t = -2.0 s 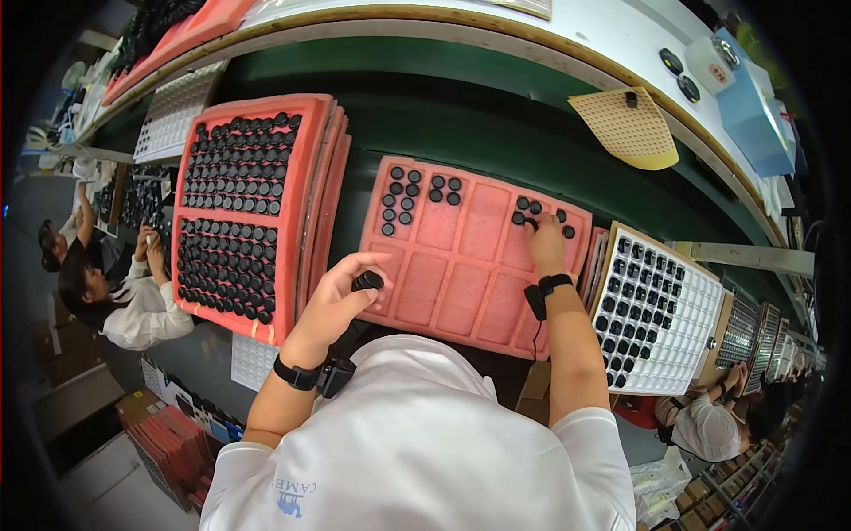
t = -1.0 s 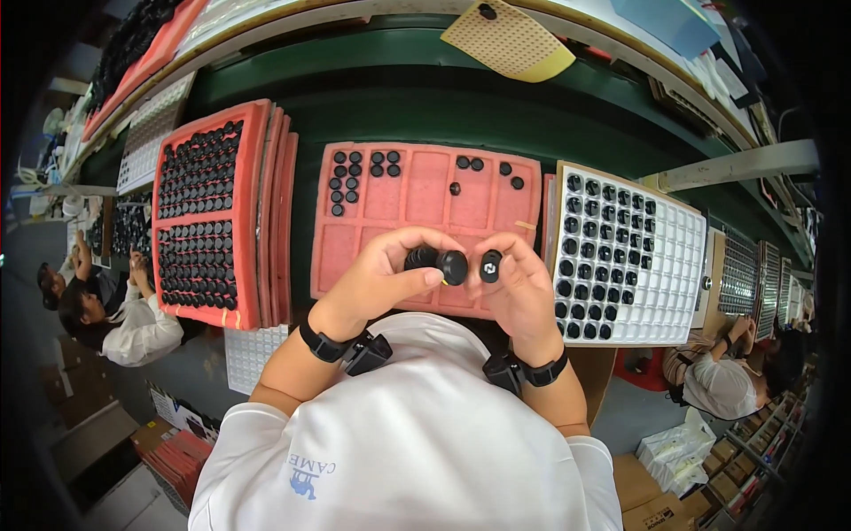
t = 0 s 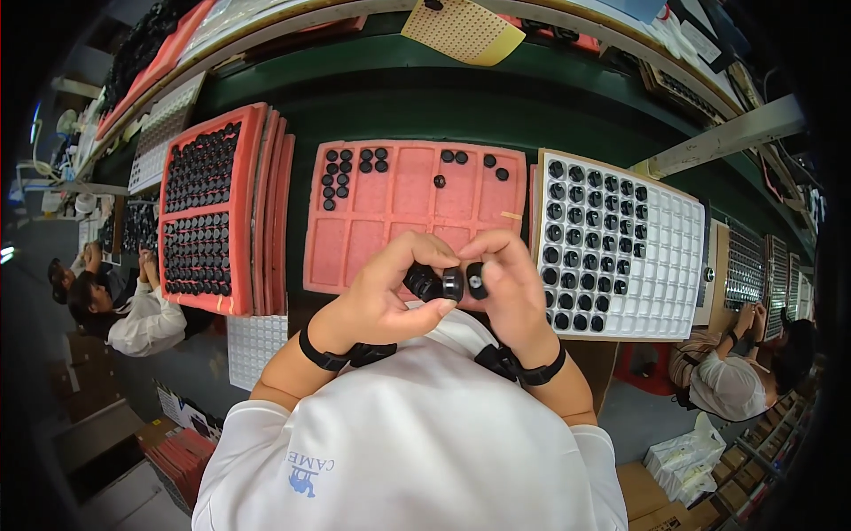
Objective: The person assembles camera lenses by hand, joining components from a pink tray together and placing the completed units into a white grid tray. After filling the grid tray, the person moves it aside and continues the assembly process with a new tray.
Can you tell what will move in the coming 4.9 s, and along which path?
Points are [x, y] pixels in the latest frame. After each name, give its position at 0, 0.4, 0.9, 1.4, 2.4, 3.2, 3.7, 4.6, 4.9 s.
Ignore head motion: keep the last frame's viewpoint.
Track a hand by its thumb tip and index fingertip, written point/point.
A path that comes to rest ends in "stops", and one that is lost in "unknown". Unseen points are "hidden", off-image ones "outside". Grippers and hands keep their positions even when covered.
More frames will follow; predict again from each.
stack of black lens parts: [423, 281] [422, 284] [402, 285] [402, 281] [406, 244] [413, 251] [319, 245] [286, 226] [307, 234]
black round lens housing: [452, 284] [451, 284] [431, 285] [433, 280] [637, 272] stops
black round lens housing: [439, 181] [439, 181] [439, 181] [439, 181] [439, 181] [439, 181] [439, 181] [352, 205] [323, 228]
black disc with white mark: [476, 280] [465, 274] [445, 286] [447, 281] hidden hidden hidden hidden hidden
black disc with white mark: hidden hidden hidden hidden hidden hidden [446, 215] [370, 213] [345, 239]
left hand: [448, 305]/[445, 264] [442, 309]/[442, 269] [425, 313]/[423, 267] [424, 303]/[426, 262] [414, 255]/[416, 236] [421, 261]/[423, 237] [328, 248]/[331, 234] [300, 228]/[308, 213] [332, 248]/[338, 211]
right hand: [481, 274]/[468, 252] [468, 273]/[460, 250] [480, 272]/[457, 246] [445, 299]/[453, 269] [637, 275]/[643, 275] [457, 270]/[456, 252] [441, 223]/[447, 217] [372, 211]/[369, 205] [347, 246]/[343, 226]

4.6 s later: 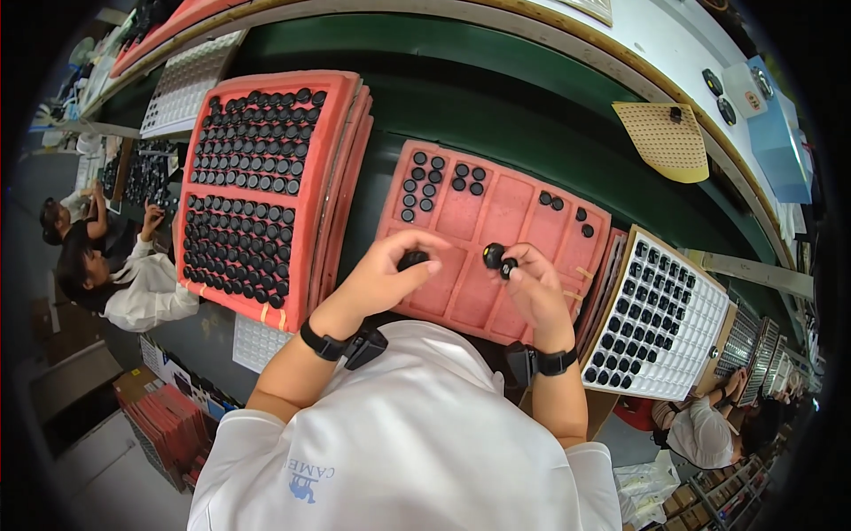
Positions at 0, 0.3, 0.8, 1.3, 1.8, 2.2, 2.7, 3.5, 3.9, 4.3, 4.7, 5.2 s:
stack of black lens parts: [412, 260] [462, 293] [522, 337] [560, 366] [564, 376] [562, 382] [561, 387] [563, 388] [564, 388] [568, 374] [560, 336] [542, 313]
black round lens housing: [493, 255] [499, 303] [552, 340] [592, 375] [593, 379] [590, 386] [586, 393] [590, 393] [585, 393] [591, 380] [606, 352] [662, 348]
black disc with white mark: [508, 267] [518, 317] [560, 336] [603, 372] [614, 382] [605, 383] [598, 387] [597, 388] [589, 391] [596, 379] hidden hidden
left hand: [434, 270]/[442, 252] [490, 317]/[507, 279] [538, 356]/[554, 324] [577, 387]/[588, 352] [580, 391]/[593, 362] [575, 398]/[592, 371] [574, 402]/[588, 376] unknown
right hand: [513, 267]/[506, 256] [518, 326]/[517, 302] [558, 347]/[571, 327] [601, 380]/[608, 358] [634, 377]/[611, 361] [605, 384]/[589, 381] [596, 384]/[586, 386] [612, 397]/[590, 391] [590, 408]/[587, 385] [587, 388]/[605, 371] [605, 361]/[615, 350] [659, 351]/[665, 352]

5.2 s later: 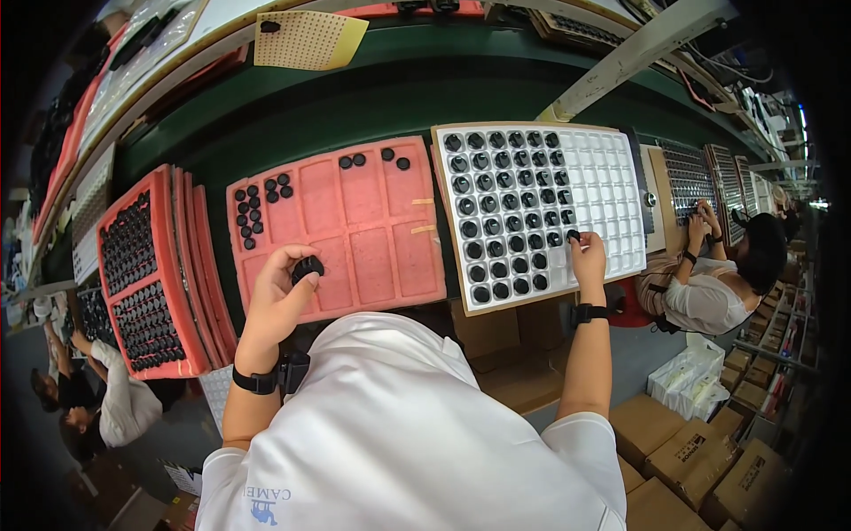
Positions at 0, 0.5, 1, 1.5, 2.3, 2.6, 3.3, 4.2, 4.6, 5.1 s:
stack of black lens parts: [307, 269] [315, 266] [298, 282] [219, 295] [223, 276] [252, 279] [308, 279] [324, 303] [321, 311] [316, 311]
black round lens housing: [403, 163] [403, 163] [403, 163] [393, 168] [215, 266] [240, 274] [303, 292] [302, 320] [290, 341] [293, 349]
black disc with white mark: hidden hidden [311, 272] [291, 265] [261, 255] [283, 261] [378, 256] [356, 286] hidden hidden
left hand: [314, 279]/[314, 252] [318, 275]/[323, 244] [306, 290]/[301, 257] [226, 299]/[226, 278] [239, 275]/[241, 251] [274, 282]/[272, 251] [326, 284]/[337, 258] [351, 309]/[338, 277] [349, 322]/[334, 288] unknown
right hand: [572, 241]/[581, 239] [528, 247]/[533, 238] [317, 277]/[311, 267] [394, 171]/[403, 167] [261, 264]/[262, 250] [286, 276]/[282, 255] [378, 241]/[365, 244] [354, 272]/[347, 267] [362, 278]/[352, 272] [368, 281]/[357, 271]

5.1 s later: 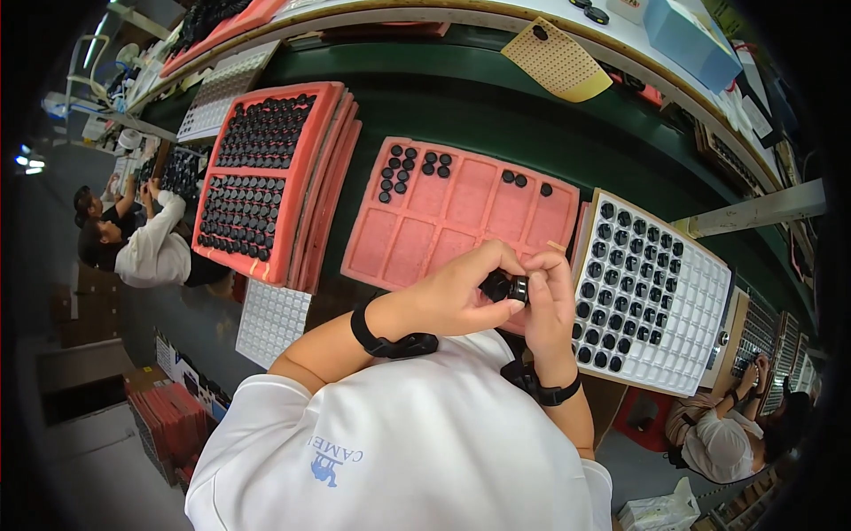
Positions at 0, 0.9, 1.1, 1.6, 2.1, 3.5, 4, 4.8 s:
stack of black lens parts: [488, 278] [482, 275] [484, 273] [488, 268] [476, 257] [417, 240] [328, 241] [352, 204]
black round lens housing: [519, 288] [505, 279] [508, 276] [561, 306] [637, 345] stops
black round lens housing: [443, 171] [443, 171] [443, 171] [443, 171] [443, 171] [443, 171] [443, 171] [410, 219]
black disc with white mark: hidden hidden hidden hidden hidden [477, 243] [453, 188] [392, 199]
right hand: [546, 276]/[536, 265] [525, 294]/[524, 269] [516, 293]/[526, 271] [565, 319]/[574, 306] [636, 349]/[644, 349] [475, 250]/[473, 245] [450, 193]/[456, 190] [394, 205]/[394, 191]

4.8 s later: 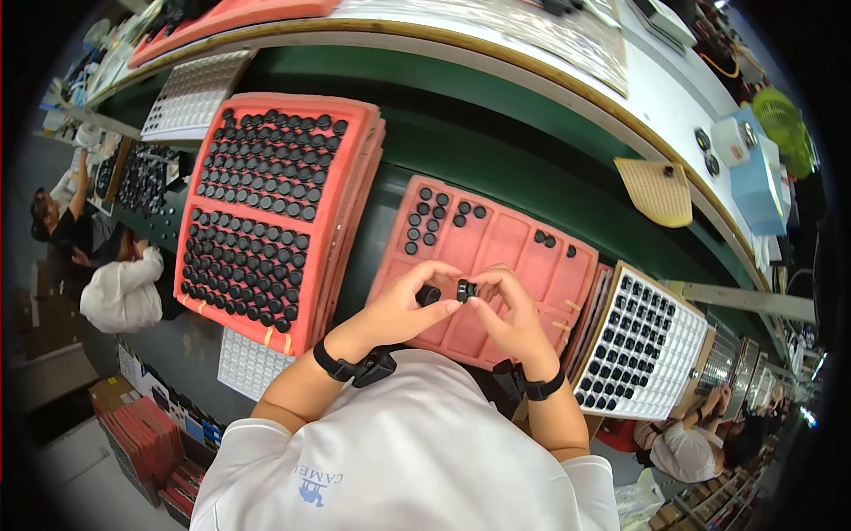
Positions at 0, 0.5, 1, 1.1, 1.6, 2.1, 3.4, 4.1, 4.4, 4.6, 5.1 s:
stack of black lens parts: [427, 295] [493, 318] [564, 368] [574, 376] [578, 387] [577, 391] [577, 394] [562, 352] stops
black round lens housing: [463, 291] [499, 316] [561, 351] [570, 357] [572, 370] [576, 378] [586, 391] [629, 391] [641, 387] stops
black disc with white mark: [472, 291] [551, 327] [606, 376] [602, 377] hidden hidden [597, 395] hidden hidden hidden hidden
left hand: [447, 301]/[455, 279] [510, 331]/[521, 313] [577, 379]/[584, 352] [586, 387]/[596, 360] [587, 400]/[597, 377] [583, 405]/[595, 382] [586, 406]/[594, 382] [559, 362]/[573, 344] stops
right hand: [473, 298]/[475, 282] [561, 319]/[544, 316] [622, 368]/[602, 362] [627, 372]/[607, 365] [609, 382]/[590, 391] [615, 392]/[591, 397] [591, 406]/[603, 386] [625, 392]/[631, 388] [638, 388]/[644, 386] stops

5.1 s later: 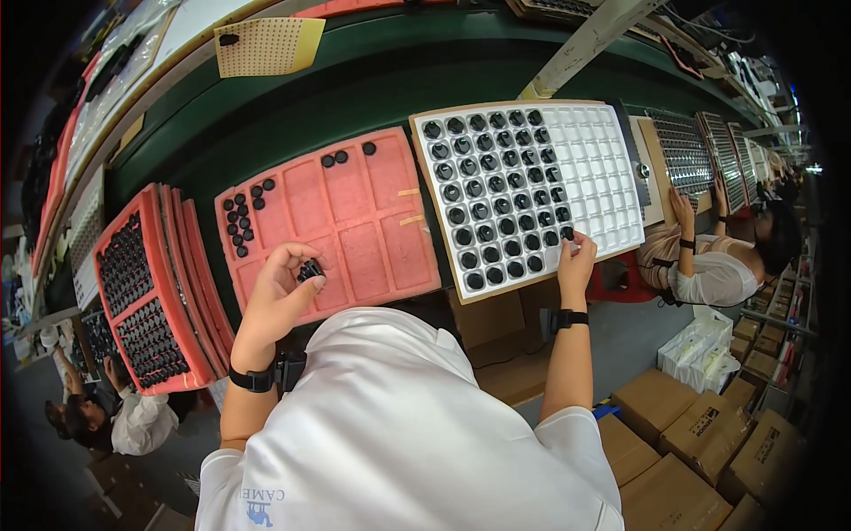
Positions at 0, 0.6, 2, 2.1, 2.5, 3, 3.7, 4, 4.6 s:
stack of black lens parts: [310, 271] [315, 274] [285, 288] [275, 286] [204, 307] [186, 314] [203, 295] [230, 306] [266, 307]
black round lens housing: [327, 161] [327, 161] [327, 161] [327, 161] [327, 161] [290, 188] [221, 285] [254, 295] [294, 295]
black disc with white mark: hidden hidden [292, 281] [292, 272] [339, 173] [297, 184] [253, 263] [292, 280] [333, 274]
left hand: [321, 282]/[318, 255] [324, 284]/[322, 259] [289, 299]/[282, 281] [279, 298]/[273, 279] [215, 303]/[216, 297] [196, 304]/[197, 300] [213, 299]/[226, 263] [242, 312]/[258, 270] [302, 317]/[291, 273]
right hand: [567, 242]/[575, 236] [558, 247]/[565, 244] [297, 290]/[291, 276] [295, 278]/[291, 266] [334, 179]/[340, 171] [298, 192]/[300, 183] [254, 265]/[254, 254] [296, 285]/[285, 261] [335, 277]/[325, 249]

